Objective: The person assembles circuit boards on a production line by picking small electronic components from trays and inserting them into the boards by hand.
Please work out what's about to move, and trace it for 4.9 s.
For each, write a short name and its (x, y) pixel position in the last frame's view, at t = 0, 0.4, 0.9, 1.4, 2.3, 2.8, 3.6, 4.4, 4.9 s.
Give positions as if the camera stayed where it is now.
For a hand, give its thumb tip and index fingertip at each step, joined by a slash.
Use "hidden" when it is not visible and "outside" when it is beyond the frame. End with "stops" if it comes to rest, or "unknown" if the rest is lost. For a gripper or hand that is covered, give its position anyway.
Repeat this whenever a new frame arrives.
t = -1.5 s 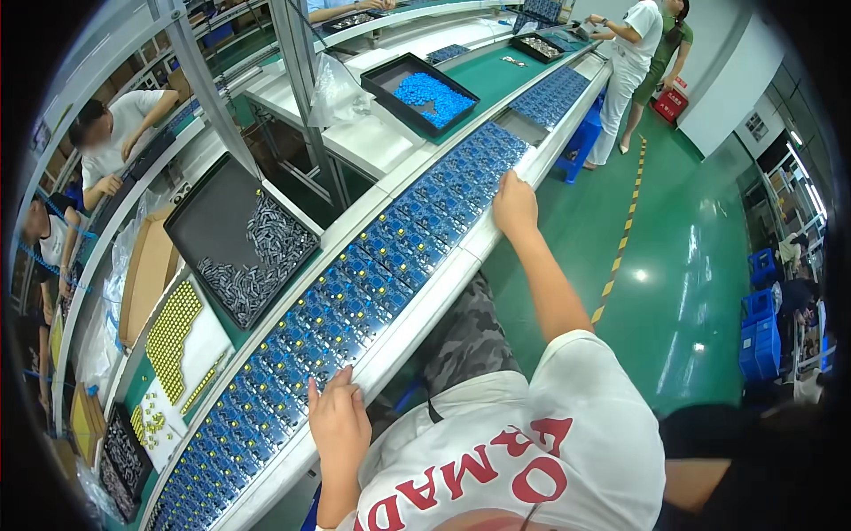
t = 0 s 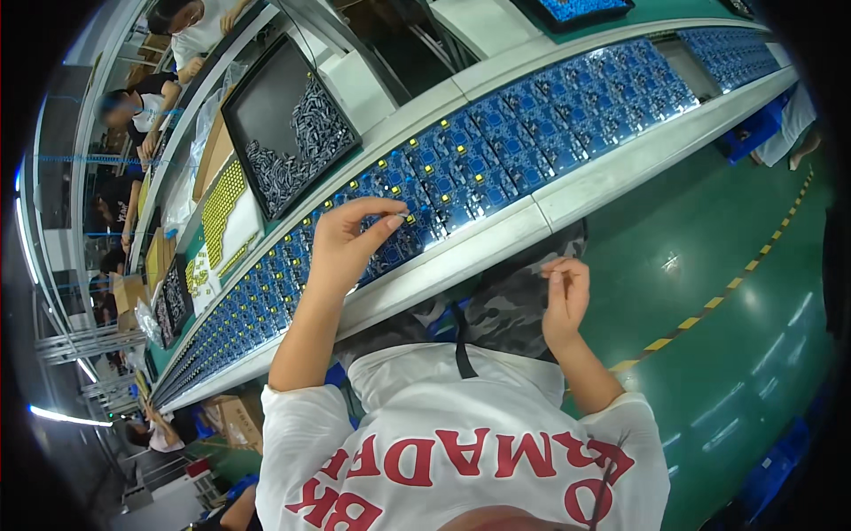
small black capacitor: (404, 215) (438, 202) hidden hidden hidden hidden hidden hidden hidden
left hand: (397, 218)/(402, 209) (424, 209)/(431, 197) (418, 197)/(425, 190) (424, 196)/(431, 191) (409, 245)/(417, 240) (316, 173)/(323, 155) (316, 164)/(320, 156) (392, 179)/(397, 169) (409, 167)/(429, 153)
right hand: (558, 273)/(558, 268) (502, 285)/(501, 283) (499, 283)/(496, 281) (500, 280)/(498, 280) (501, 276)/(501, 275) (548, 227)/(550, 218) (440, 119)/(440, 115) (430, 110)/(434, 105) (570, 0)/(576, 0)

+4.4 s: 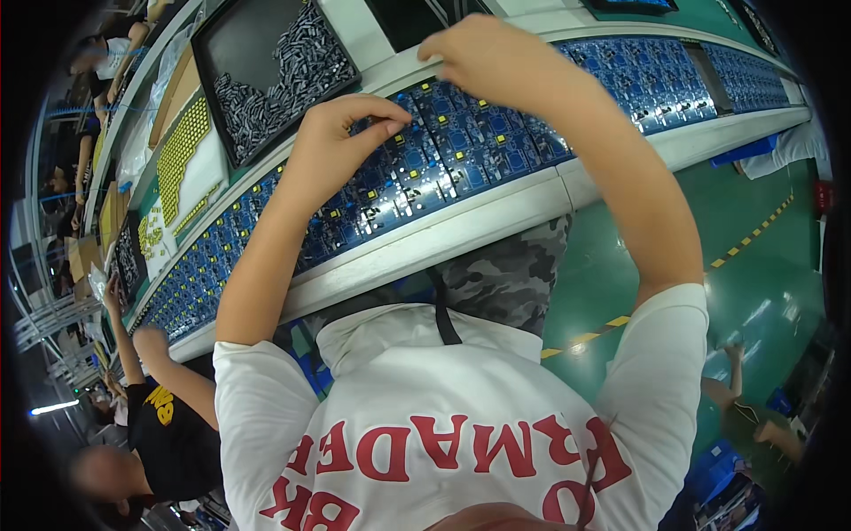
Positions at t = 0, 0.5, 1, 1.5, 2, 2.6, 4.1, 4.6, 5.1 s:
left hand: (395, 126)/(403, 115) (417, 115)/(444, 102) (418, 114)/(444, 107) (283, 85)/(288, 74) (285, 74)/(290, 63) (398, 136)/(410, 118) (445, 154)/(460, 148) (292, 87)/(289, 75) (316, 93)/(322, 81)
right hand: (450, 55)/(453, 50) outside outside (538, 19)/(534, 10) (479, 101)/(466, 98) (468, 100)/(463, 97) outside (495, 138)/(483, 127) (496, 140)/(487, 135)

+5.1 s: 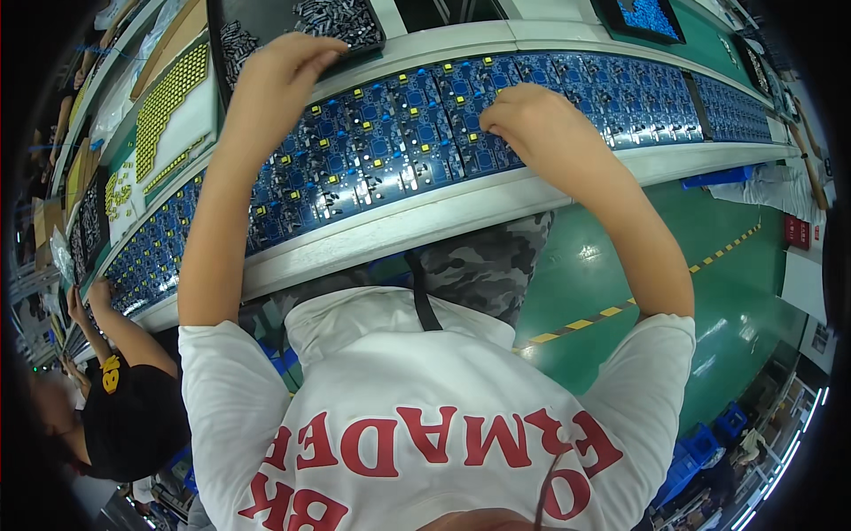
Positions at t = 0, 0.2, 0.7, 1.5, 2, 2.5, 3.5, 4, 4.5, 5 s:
small black capacitor: (343, 52) (414, 100) (457, 138) hidden hidden hidden hidden hidden hidden hidden
left hand: (331, 54)/(337, 43) (393, 96)/(403, 85) (443, 141)/(453, 130) (445, 168)/(463, 163) (423, 125)/(456, 111) (299, 39)/(293, 38) (457, 77)/(462, 77) (464, 82)/(458, 76) (450, 82)/(449, 67) (466, 86)/(477, 76)
right hand: (502, 129)/(492, 123) (504, 133)/(492, 126) outside outside outside (511, 50)/(505, 45) outside outside outside/(622, 3) outside/(621, 3)

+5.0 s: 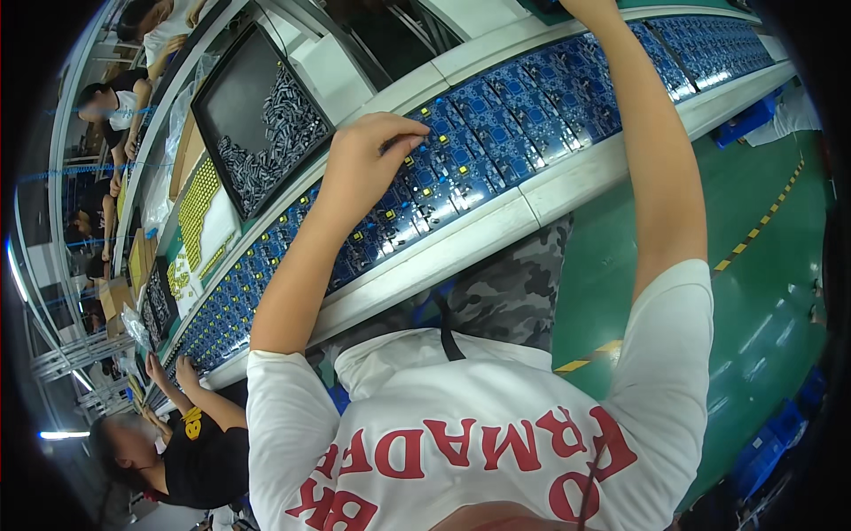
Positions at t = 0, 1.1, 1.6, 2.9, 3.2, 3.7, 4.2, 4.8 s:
left hand: (416, 142)/(423, 128) (423, 134)/(434, 126) (410, 121)/(419, 110) (429, 172)/(438, 161) (428, 168)/(442, 150) (436, 168)/(467, 154) (429, 165)/(462, 154) (265, 142)/(263, 130)
right hand: outside outside (468, 34)/(461, 27) outside outside outside outside (506, 125)/(496, 116)

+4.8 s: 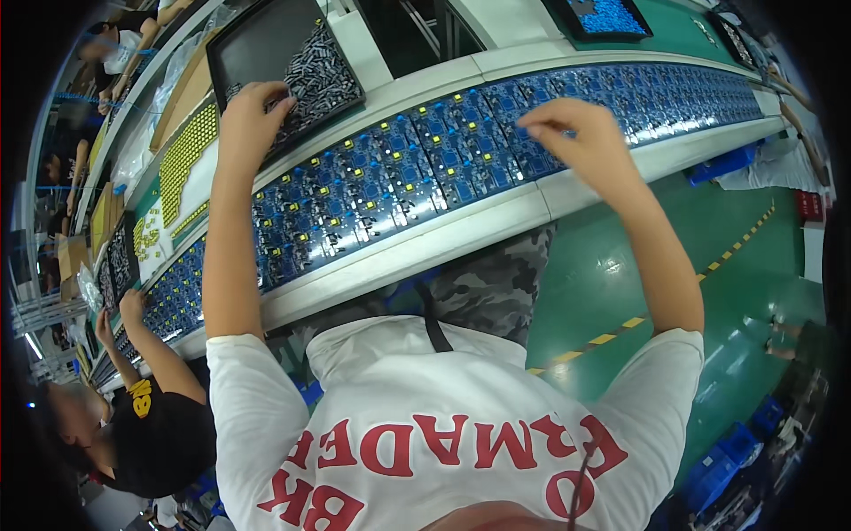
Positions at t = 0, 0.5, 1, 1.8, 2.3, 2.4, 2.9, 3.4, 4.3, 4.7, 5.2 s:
row of blue circuit boards: (372, 183) (372, 183) (372, 183) (372, 183) (372, 183) (372, 183) (372, 183) (372, 183) (398, 160) (398, 157) (417, 152)
small black capacitor: hidden hidden hidden (440, 164) (470, 173) (476, 180) hidden hidden hidden hidden hidden
left hand: (284, 95)/(286, 83) (281, 85)/(278, 82) (410, 144)/(421, 136) (426, 166)/(438, 154) (456, 176)/(468, 162) (459, 179)/(475, 170) (461, 187)/(478, 184) (464, 202)/(483, 193) (467, 244)/(453, 221) (492, 226)/(479, 205) (492, 219)/(496, 204)
right hand: (535, 128)/(527, 119) (512, 147)/(502, 142) (517, 152)/(501, 146) (584, 12)/(588, 18) (586, 14)/(588, 16) (590, 6)/(593, 8) (584, 12)/(587, 13) (640, 24)/(637, 25) (649, 128)/(653, 124) (668, 123)/(671, 119) (675, 126)/(682, 123)

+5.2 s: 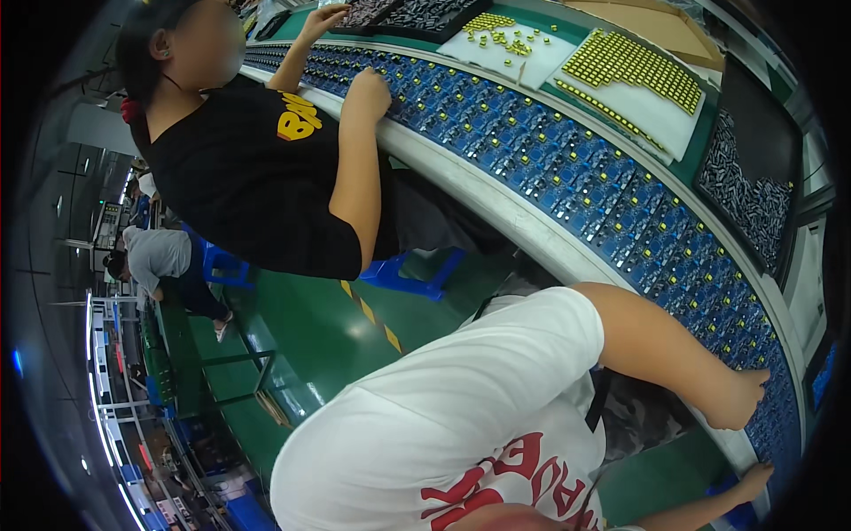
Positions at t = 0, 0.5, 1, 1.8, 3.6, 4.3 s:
row of blue circuit boards: (718, 305) (722, 301) (733, 317) (721, 313) stops
left hand: (722, 419)/(727, 412) (728, 419)/(733, 412) (726, 421)/(730, 416) (722, 415)/(723, 406) outside unknown
right hand: (768, 464)/(770, 466) (768, 460)/(770, 463) (766, 459)/(768, 462) (762, 459)/(760, 461) (787, 444)/(784, 445) unknown

